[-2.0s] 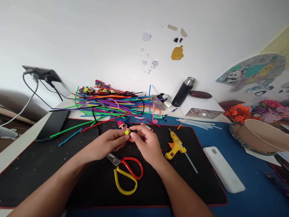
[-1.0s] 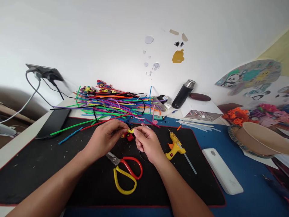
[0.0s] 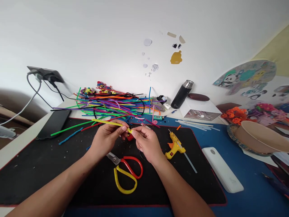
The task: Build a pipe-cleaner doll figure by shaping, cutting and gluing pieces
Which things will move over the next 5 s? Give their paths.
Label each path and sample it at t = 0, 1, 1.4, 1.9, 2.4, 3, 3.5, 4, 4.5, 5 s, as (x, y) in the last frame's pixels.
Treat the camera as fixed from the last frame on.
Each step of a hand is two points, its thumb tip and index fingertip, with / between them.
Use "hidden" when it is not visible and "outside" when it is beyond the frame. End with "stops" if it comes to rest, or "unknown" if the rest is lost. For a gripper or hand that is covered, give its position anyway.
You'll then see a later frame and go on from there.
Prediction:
yellow pipe cleaner: (112, 123) (114, 137) (111, 138) (111, 126) (111, 124) (110, 125) (110, 125) (116, 120) (113, 124) (111, 120)
left hand: (130, 126)/(129, 130) (130, 134)/(132, 135) (128, 133)/(130, 136) (130, 129)/(128, 130) (130, 129)/(128, 130) (129, 129)/(127, 131) (129, 129)/(128, 131) (128, 129)/(129, 129) (129, 132)/(129, 135) (127, 127)/(127, 129)

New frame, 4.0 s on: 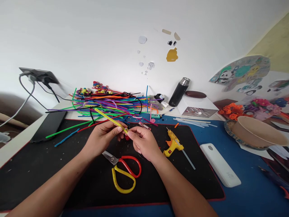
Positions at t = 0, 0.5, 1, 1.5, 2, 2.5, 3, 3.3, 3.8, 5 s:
yellow pipe cleaner: (112, 119) (109, 123) (106, 120) (108, 121) (110, 123) (117, 116) stops
left hand: (124, 128)/(126, 129) (125, 131)/(125, 134) (123, 127)/(123, 129) (126, 129)/(126, 133) (126, 130)/(126, 132) (126, 128)/(125, 128) (120, 126)/(119, 123) (116, 122)/(117, 122) (120, 122)/(119, 123) (123, 128)/(125, 125)
right hand: (126, 131)/(127, 135) (126, 131)/(128, 136) (130, 127)/(128, 131) (127, 131)/(128, 133) (128, 130)/(129, 134) (132, 126)/(133, 131) stops

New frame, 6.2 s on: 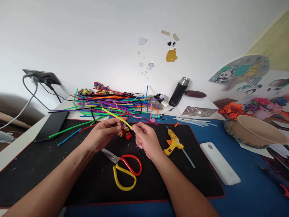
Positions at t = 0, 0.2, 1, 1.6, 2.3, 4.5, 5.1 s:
yellow pipe cleaner: (118, 118) (118, 118) (117, 119) (117, 119) (117, 119) (111, 117) (113, 118)
left hand: (123, 127)/(125, 120) (123, 127)/(125, 120) (124, 127)/(126, 120) (124, 126)/(125, 124) (122, 123)/(125, 120) (123, 125)/(124, 129) (124, 127)/(126, 130)

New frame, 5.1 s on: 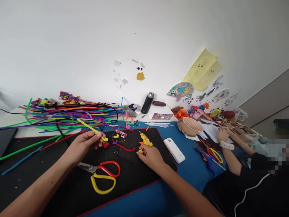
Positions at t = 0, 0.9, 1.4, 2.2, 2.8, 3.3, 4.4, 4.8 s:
yellow pipe cleaner: (92, 128) (106, 141) (106, 139) (103, 134) (105, 135) (89, 124) (78, 115) (82, 116)
yellow hot glue gun: (145, 142) (139, 144) (119, 140) (117, 133) (118, 133) (122, 123) (126, 127) (131, 123)
left hand: (104, 134)/(105, 138) (112, 147)/(114, 152) (111, 145)/(113, 148) (110, 142)/(111, 148) (110, 142)/(110, 150) (95, 129)/(97, 135) (94, 115)/(95, 115) (98, 116)/(97, 118)
right hand: (138, 153)/(139, 151) (138, 149)/(137, 151) (116, 154)/(112, 155) (116, 144)/(121, 147) (115, 139)/(113, 145) (121, 128)/(120, 135) (126, 126)/(117, 135) (131, 122)/(123, 129)

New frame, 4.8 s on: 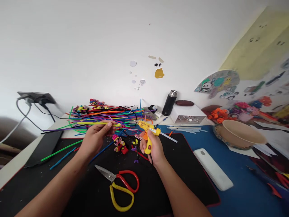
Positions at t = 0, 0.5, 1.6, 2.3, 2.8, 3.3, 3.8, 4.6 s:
yellow pipe cleaner: (99, 124) (82, 126) (86, 118) (92, 118) (97, 120) (103, 126) (109, 130) (111, 132)
yellow hot glue gun: (148, 133) (165, 145) stops
pink lighter: (139, 140) (139, 140) (139, 139) (136, 132) (122, 139) (131, 137) (135, 134) (135, 134)
left hand: (113, 123)/(114, 123) (100, 126)/(102, 126) (104, 119)/(109, 120) (106, 119)/(111, 122) (111, 122)/(116, 124) (119, 126)/(122, 129) (123, 129)/(125, 132) (125, 131)/(128, 134)
right hand: (149, 129)/(140, 137) (166, 138)/(159, 148) (142, 141)/(143, 142) (135, 135)/(138, 137) (116, 139)/(122, 143) (132, 130)/(126, 143) (130, 133)/(131, 136) (130, 133)/(131, 138)

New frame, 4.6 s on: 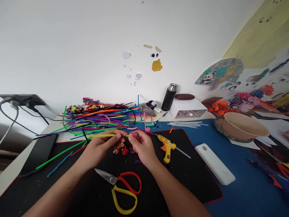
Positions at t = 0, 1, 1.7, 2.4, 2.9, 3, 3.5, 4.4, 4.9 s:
yellow pipe cleaner: (107, 136) (100, 135) (113, 141) (117, 146) (112, 132) (112, 132) (119, 137) (123, 141) (123, 142)
pink lighter: (134, 136) (131, 137) (137, 133) (132, 139) (133, 135) (132, 136) (132, 141) stops
left hand: (123, 134)/(127, 136) (115, 132)/(118, 133) (121, 142)/(124, 133) (118, 144)/(120, 146) (115, 135)/(108, 145) (114, 135)/(109, 144) (120, 139)/(117, 148) (124, 144)/(120, 152) (124, 144)/(119, 153)
right hand: (128, 135)/(131, 139) (126, 137)/(129, 141) (133, 131)/(134, 136) (125, 138)/(127, 143) (130, 133)/(129, 139) (129, 134)/(128, 140) (126, 139)/(130, 149) (124, 141)/(129, 151) (124, 142)/(130, 151)

